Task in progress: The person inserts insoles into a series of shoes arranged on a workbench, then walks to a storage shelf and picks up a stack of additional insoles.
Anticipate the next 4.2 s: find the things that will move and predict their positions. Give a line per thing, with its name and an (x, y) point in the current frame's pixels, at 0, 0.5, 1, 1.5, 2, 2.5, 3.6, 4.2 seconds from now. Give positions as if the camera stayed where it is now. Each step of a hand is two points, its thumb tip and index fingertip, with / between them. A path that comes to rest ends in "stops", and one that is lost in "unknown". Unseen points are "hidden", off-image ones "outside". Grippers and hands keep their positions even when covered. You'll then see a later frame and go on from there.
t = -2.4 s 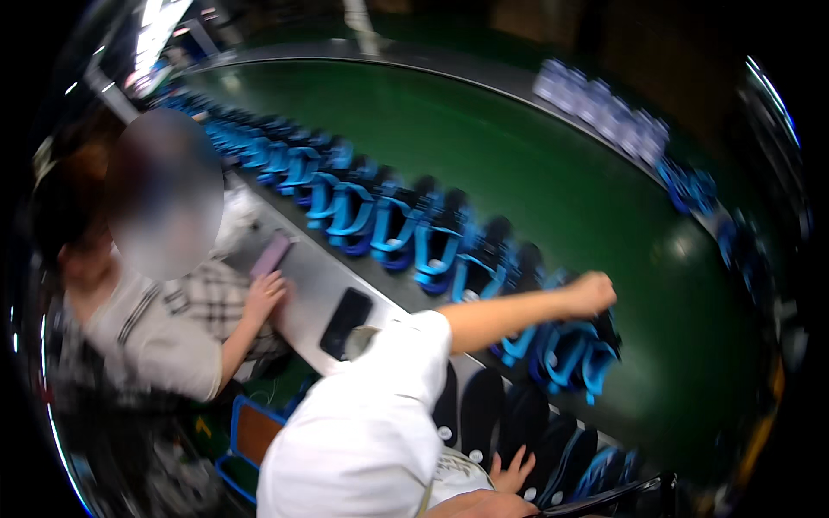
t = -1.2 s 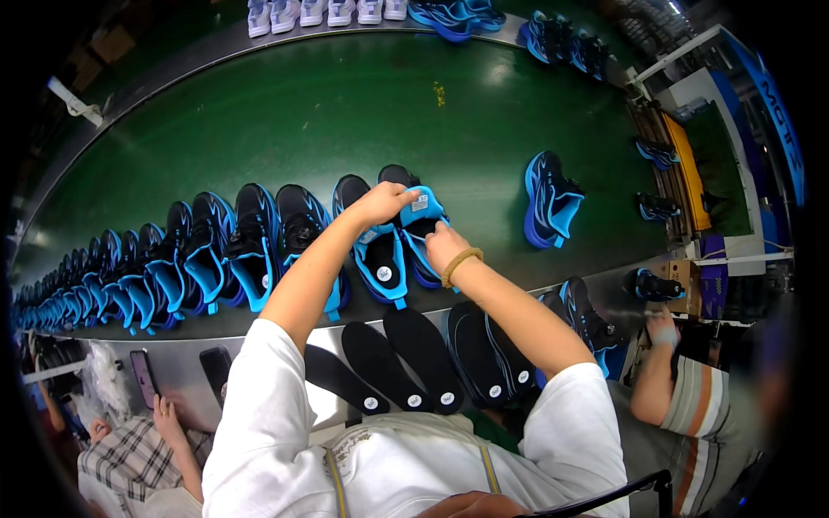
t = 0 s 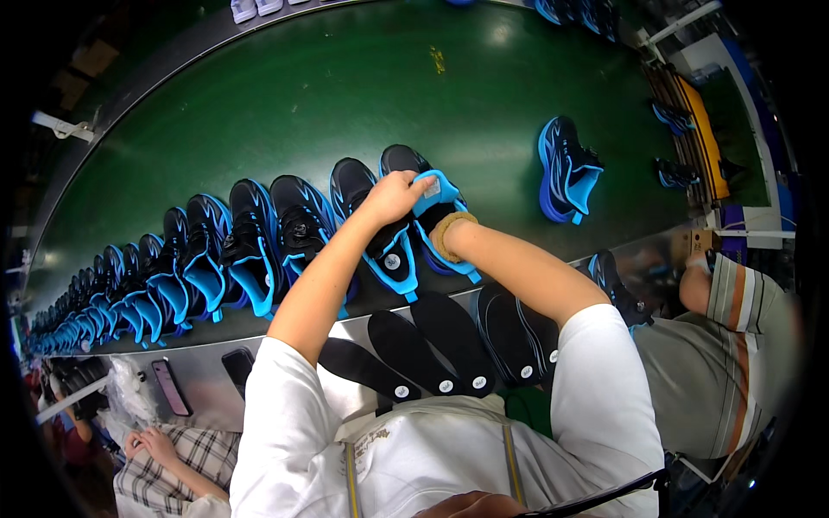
black and blue sneaker: (425, 210) (432, 201) (432, 203) (434, 219) (420, 205) (434, 218) (442, 238) (424, 216)
black and blue sneaker: (567, 171) (567, 171) (567, 171) (567, 171) (567, 171) (559, 175) (482, 206) (477, 206)
black insole with white sticker: (434, 220) (441, 228) (450, 238) stops
black insole with white sticker: hidden hidden hidden hidden hidden (481, 330) (484, 334) (489, 215)
left hand: (432, 178)/(415, 188) (458, 202)/(439, 190) (439, 181)/(420, 174) (432, 235)/(423, 227) (409, 208)/(404, 204) (407, 180)/(400, 191) (434, 197)/(421, 188) (491, 174)/(465, 185)
right hand: (456, 253)/(452, 244) (426, 219)/(424, 208) (444, 275)/(474, 273) (460, 307)/(468, 303) (431, 270)/(432, 264) (548, 212)/(556, 203) (502, 369)/(511, 339) (500, 231)/(500, 229)

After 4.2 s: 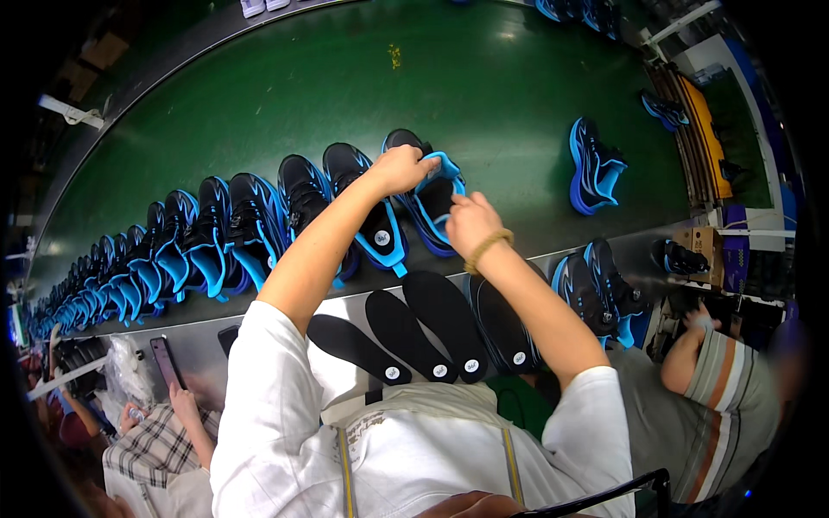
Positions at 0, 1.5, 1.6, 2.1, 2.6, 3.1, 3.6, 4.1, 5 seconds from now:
black and blue sneaker: (593, 166) (593, 166) (593, 166) (593, 166) (587, 164) (469, 177) (467, 181) (473, 196) (475, 196)
black insole with white sticker: (438, 203) (438, 202) (438, 203) (436, 221) stops
black insole with white sticker: hidden hidden hidden hidden (471, 307) (471, 307) (506, 315) (500, 207) (492, 196)
left hand: (439, 160)/(416, 174) (432, 165)/(419, 150) (432, 169)/(429, 153) (424, 191)/(422, 180) (418, 191)/(413, 187) (380, 138)/(389, 144) (489, 183)/(473, 156) (491, 166)/(462, 170) (486, 170)/(461, 181)
right hand: (453, 221)/(455, 219) (437, 228)/(437, 218) (438, 235)/(446, 228) (455, 269)/(460, 258) (581, 194)/(603, 184) (478, 283)/(491, 254) (517, 351)/(528, 332) (497, 221)/(499, 223) (481, 218)/(482, 217)

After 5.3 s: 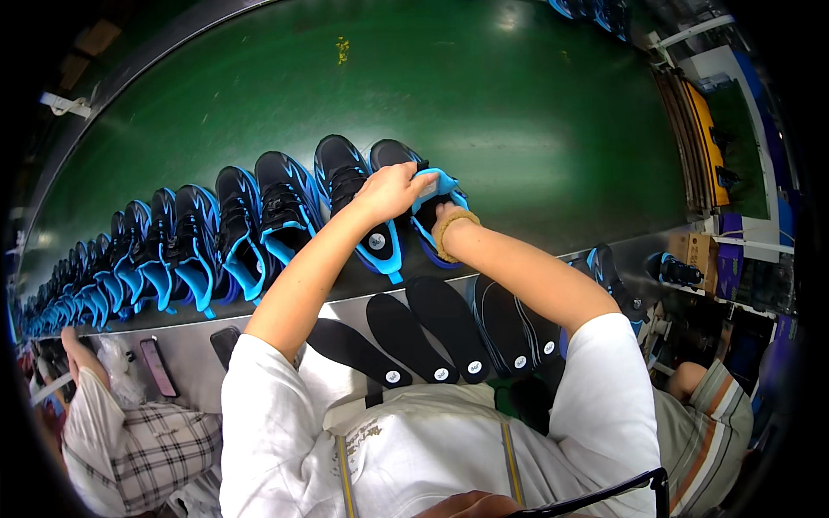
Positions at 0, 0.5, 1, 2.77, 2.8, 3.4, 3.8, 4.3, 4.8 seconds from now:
black and blue sneaker: (420, 205) (420, 201) (432, 209) (414, 185) stops
black and blue sneaker: hidden hidden (581, 160) (581, 160) (493, 190) (489, 189) stops
black insole with white sticker: (431, 210) (457, 214) stops
black insole with white sticker: hidden hidden hidden (482, 317) (486, 317) (505, 200) (501, 201) (493, 194) (492, 196)
left hand: (435, 177)/(405, 186) (426, 190)/(421, 171) (429, 217)/(430, 203) (511, 192)/(487, 167) (508, 196)/(490, 165) (505, 155)/(482, 158) (499, 156)/(467, 160) (500, 156)/(472, 169) (489, 151)/(464, 147)
right hand: (451, 248)/(443, 221) (435, 264)/(461, 257) (459, 295)/(462, 287) (441, 369)/(454, 339) (448, 370)/(461, 340) (513, 221)/(511, 219) (498, 230)/(503, 220) (485, 216)/(485, 212) (492, 228)/(487, 220)

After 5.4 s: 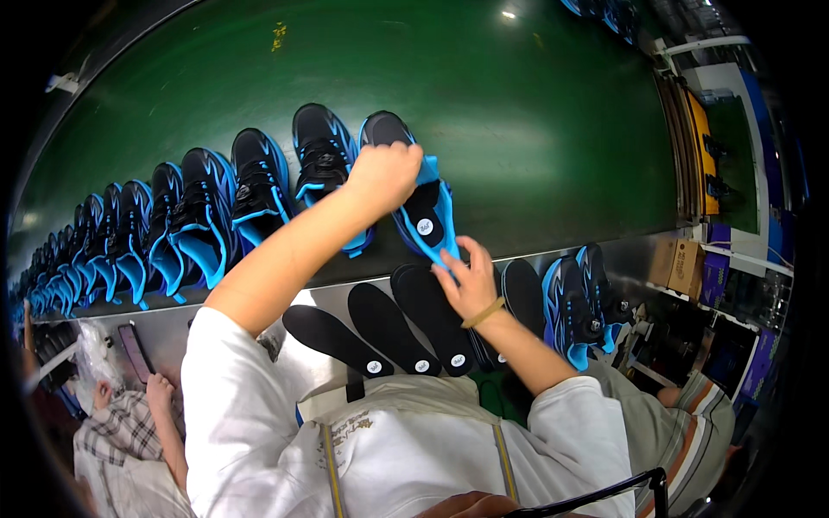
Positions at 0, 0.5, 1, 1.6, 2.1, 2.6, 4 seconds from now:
black and blue sneaker: (409, 188) (401, 176) (383, 181) stops
black and blue sneaker: hidden hidden hidden hidden (596, 173) (574, 175) (461, 178)
black insole with white sticker: hidden hidden hidden (443, 309) (443, 309) (443, 309) (462, 183)
left hand: (411, 183)/(406, 162) (390, 162)/(384, 158) (198, 187)/(212, 199) (254, 345)/(246, 342) (267, 347)/(253, 339) (251, 329)/(250, 332) (471, 141)/(453, 146)
right hand: (438, 270)/(445, 255) (415, 255)/(422, 235) (443, 307)/(451, 282) (442, 330)/(440, 321) (585, 230)/(610, 208) (564, 206)/(573, 201) (464, 193)/(465, 193)

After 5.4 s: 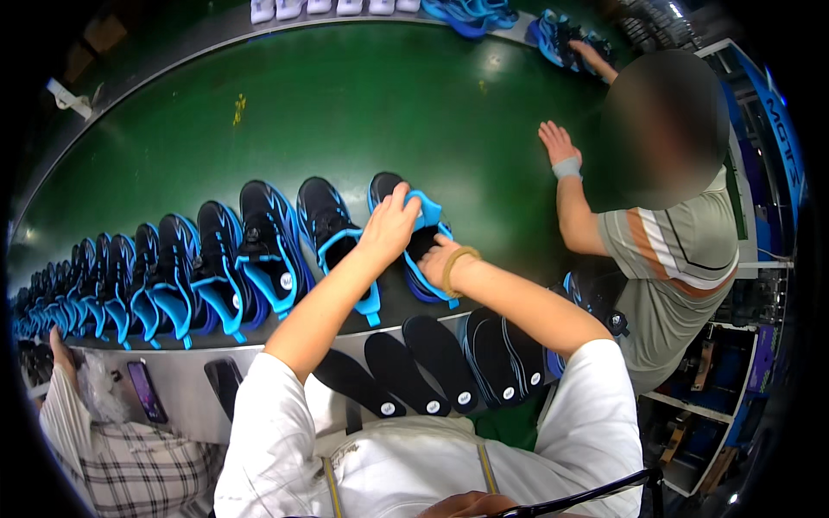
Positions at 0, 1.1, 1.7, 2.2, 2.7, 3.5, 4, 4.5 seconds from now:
thin stack of black insoles: (359, 383) (359, 383) (359, 383) (367, 366) (488, 494) outside hidden hidden
left hand: (413, 217)/(414, 197) (409, 227)/(417, 207) (381, 251)/(381, 245) (299, 402)/(289, 393) outside outside outside outside
right hand: (429, 275)/(431, 270) (416, 293)/(408, 237) (425, 287)/(427, 266) (377, 391)/(382, 370) (390, 421)/(399, 400) outside unknown

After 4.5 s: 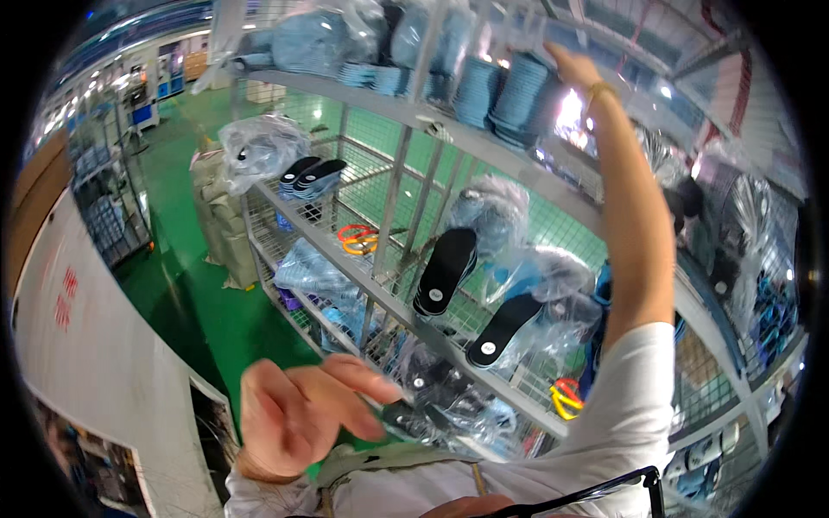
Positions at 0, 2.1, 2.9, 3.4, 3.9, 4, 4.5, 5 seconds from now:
thick stack of black insoles: hidden hidden (498, 378) (476, 372) (464, 375) (462, 374) (457, 384) hidden
clear plastic bag of insoles: (447, 388) (447, 388) (452, 405) (494, 366) stops
left hand: (237, 393)/(303, 417) (344, 97)/(481, 247) (451, 411)/(456, 409) (433, 346)/(440, 339) (426, 348)/(434, 339) (424, 348)/(433, 339) (400, 354)/(408, 341) (412, 356)/(418, 340)
right hand: (542, 43)/(554, 54) (459, 449)/(470, 446) (393, 419)/(402, 412) (476, 389)/(484, 384) (469, 394)/(476, 392) (469, 396)/(475, 394) (467, 421)/(465, 420) (459, 411)/(457, 412)

